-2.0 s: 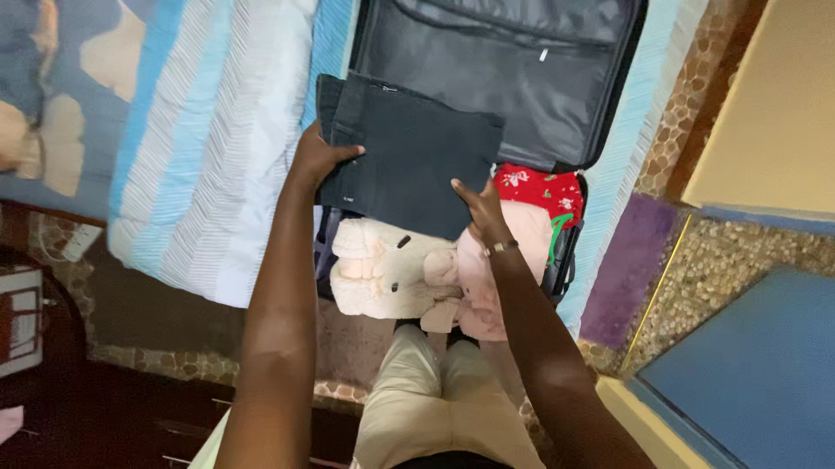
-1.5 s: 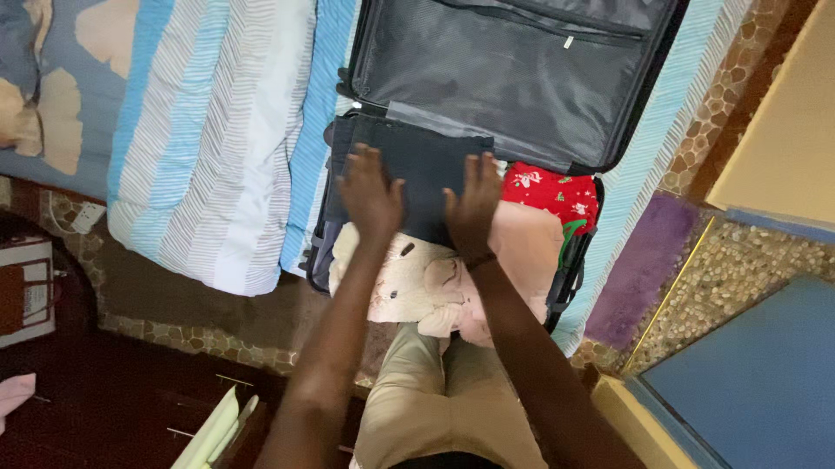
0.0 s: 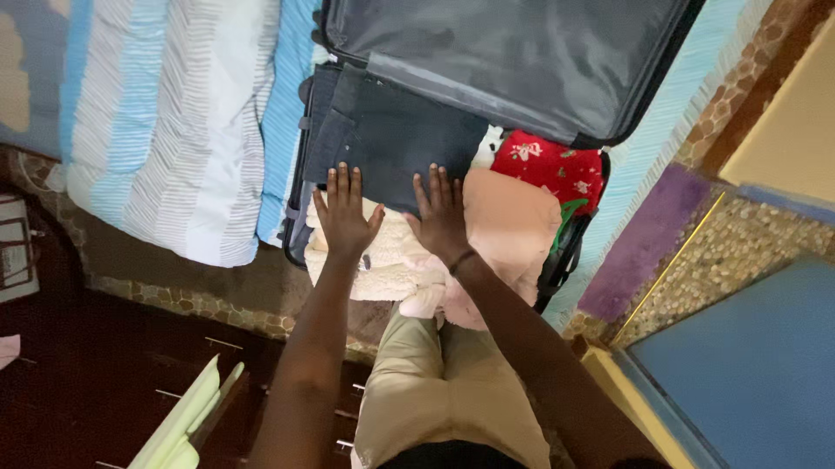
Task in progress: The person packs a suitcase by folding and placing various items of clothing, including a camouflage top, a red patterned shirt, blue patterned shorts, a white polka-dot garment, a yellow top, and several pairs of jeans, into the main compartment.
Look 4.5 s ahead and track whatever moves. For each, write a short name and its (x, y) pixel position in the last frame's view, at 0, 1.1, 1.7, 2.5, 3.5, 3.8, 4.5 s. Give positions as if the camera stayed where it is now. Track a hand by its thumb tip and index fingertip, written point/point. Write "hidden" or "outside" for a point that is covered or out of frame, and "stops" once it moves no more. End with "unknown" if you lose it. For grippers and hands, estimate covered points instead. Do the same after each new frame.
left hand: (382, 205)/(353, 170) (399, 287)/(368, 251) (390, 306)/(351, 273) outside outside outside outside
right hand: (405, 216)/(416, 175) (425, 306)/(429, 262) (419, 320)/(417, 282) outside outside outside outside

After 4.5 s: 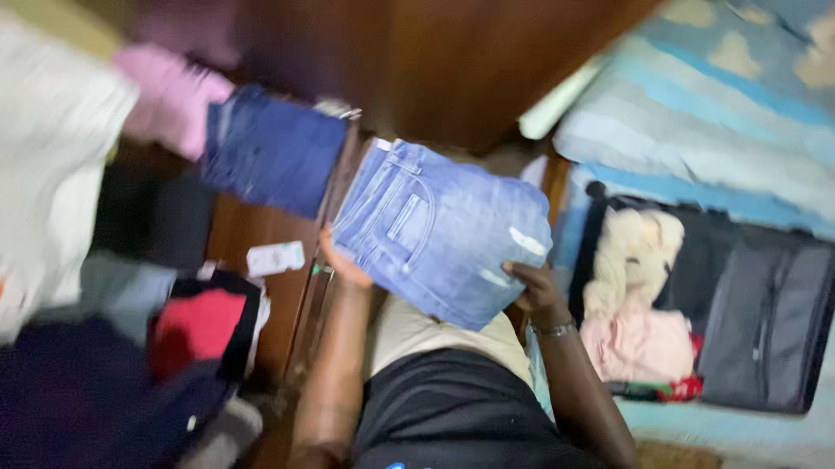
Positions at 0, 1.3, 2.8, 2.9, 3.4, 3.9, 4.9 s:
faded light blue ripped jeans: (441, 232) (739, 389) (764, 356) (761, 355) (753, 352) (763, 333) (763, 333)
left hand: (320, 219)/(364, 195) (700, 345)/(699, 319) (747, 360)/(769, 341) (746, 359)/(771, 342) (744, 358)/(763, 340) (760, 347)/(782, 319) (752, 340)/(776, 309)
right hand: (505, 276)/(507, 253) (743, 422)/(736, 405) (768, 355)/(788, 363) (768, 356)/(786, 364) (771, 358)/(789, 368) (766, 359)/(789, 372) (752, 350)/(784, 362)

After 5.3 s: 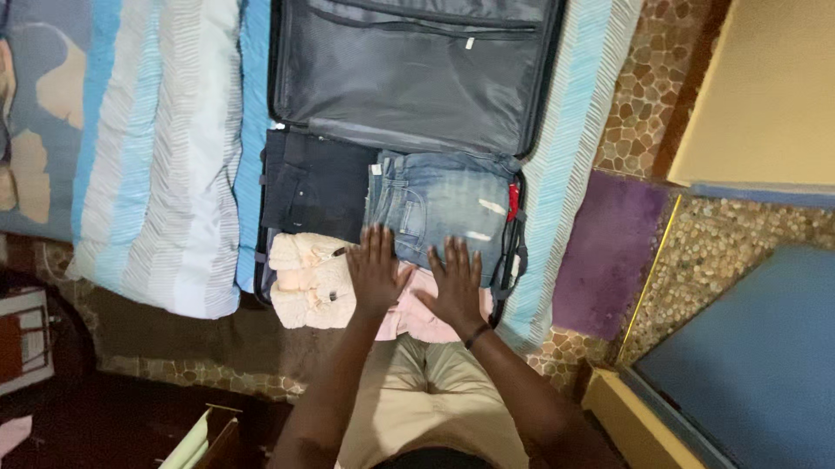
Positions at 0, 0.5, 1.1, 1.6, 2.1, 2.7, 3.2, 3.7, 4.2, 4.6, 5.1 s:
folded dark blue jeans: hidden hidden outside outside outside outside outside outside outside outside (279, 457)
left hand: (414, 265)/(385, 230) (399, 256)/(374, 215) (346, 333)/(334, 300) (330, 449)/(327, 432) outside/(316, 467) outside outside outside outside outside outside
right hand: (418, 287)/(435, 244) (413, 263)/(431, 227) (412, 292)/(416, 269) (346, 417)/(343, 409) (285, 437)/(285, 430) outside outside outside outside outside outside

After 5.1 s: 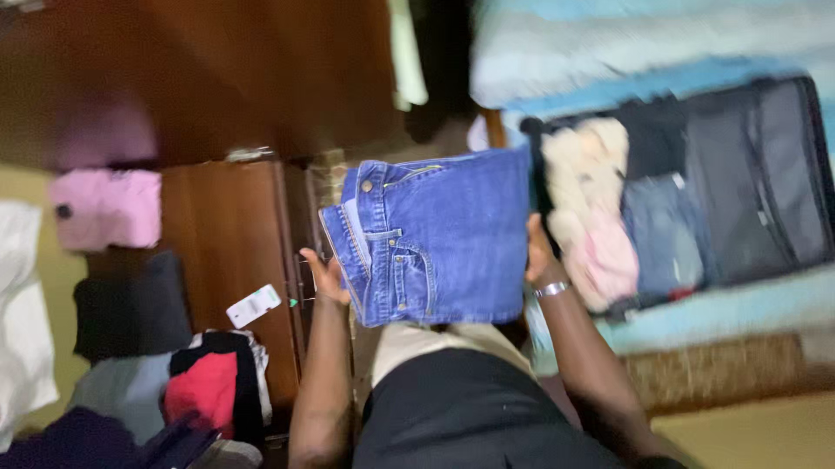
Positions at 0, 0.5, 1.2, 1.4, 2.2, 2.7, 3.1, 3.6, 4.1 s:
folded dark blue jeans: (428, 238) (532, 289) (597, 291) (603, 261) (612, 213) (603, 209) stops
left hand: (311, 253)/(359, 234) (516, 289)/(509, 271) (626, 253)/(628, 234) (637, 220)/(640, 200) (673, 188)/(696, 153) (669, 200)/(687, 170) (662, 200)/(683, 168) (673, 198)/(697, 166) (684, 182)/(703, 154)
right hand: (525, 224)/(488, 224) (637, 309)/(609, 301) (704, 321)/(692, 319) (703, 286)/(695, 290) (694, 231)/(718, 237) (670, 199)/(699, 203) (668, 199)/(690, 207) (671, 197)/(700, 202) (685, 202)/(716, 202)

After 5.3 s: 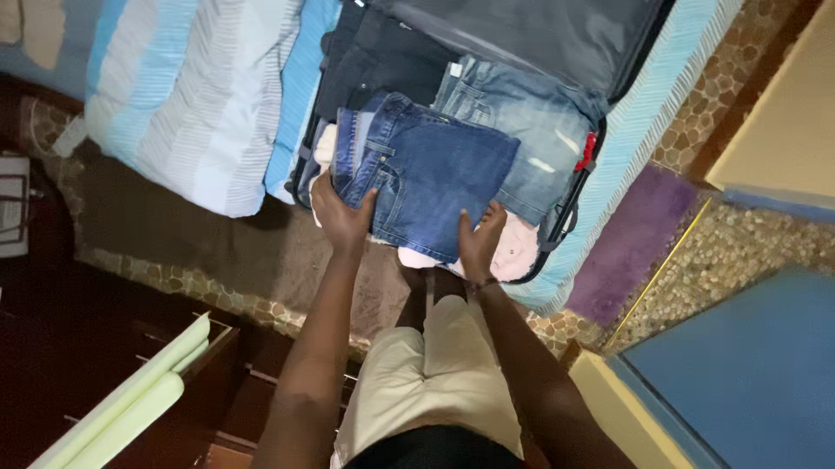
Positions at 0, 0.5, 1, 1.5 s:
folded dark blue jeans: (425, 176) (431, 178) (410, 168) (377, 164)
left hand: (377, 191)/(326, 173) (385, 199)/(334, 178) (356, 194)/(310, 186) (408, 220)/(350, 168)
right hand: (464, 214)/(494, 205) (463, 197)/(470, 179) (454, 188)/(451, 171) (405, 186)/(434, 144)

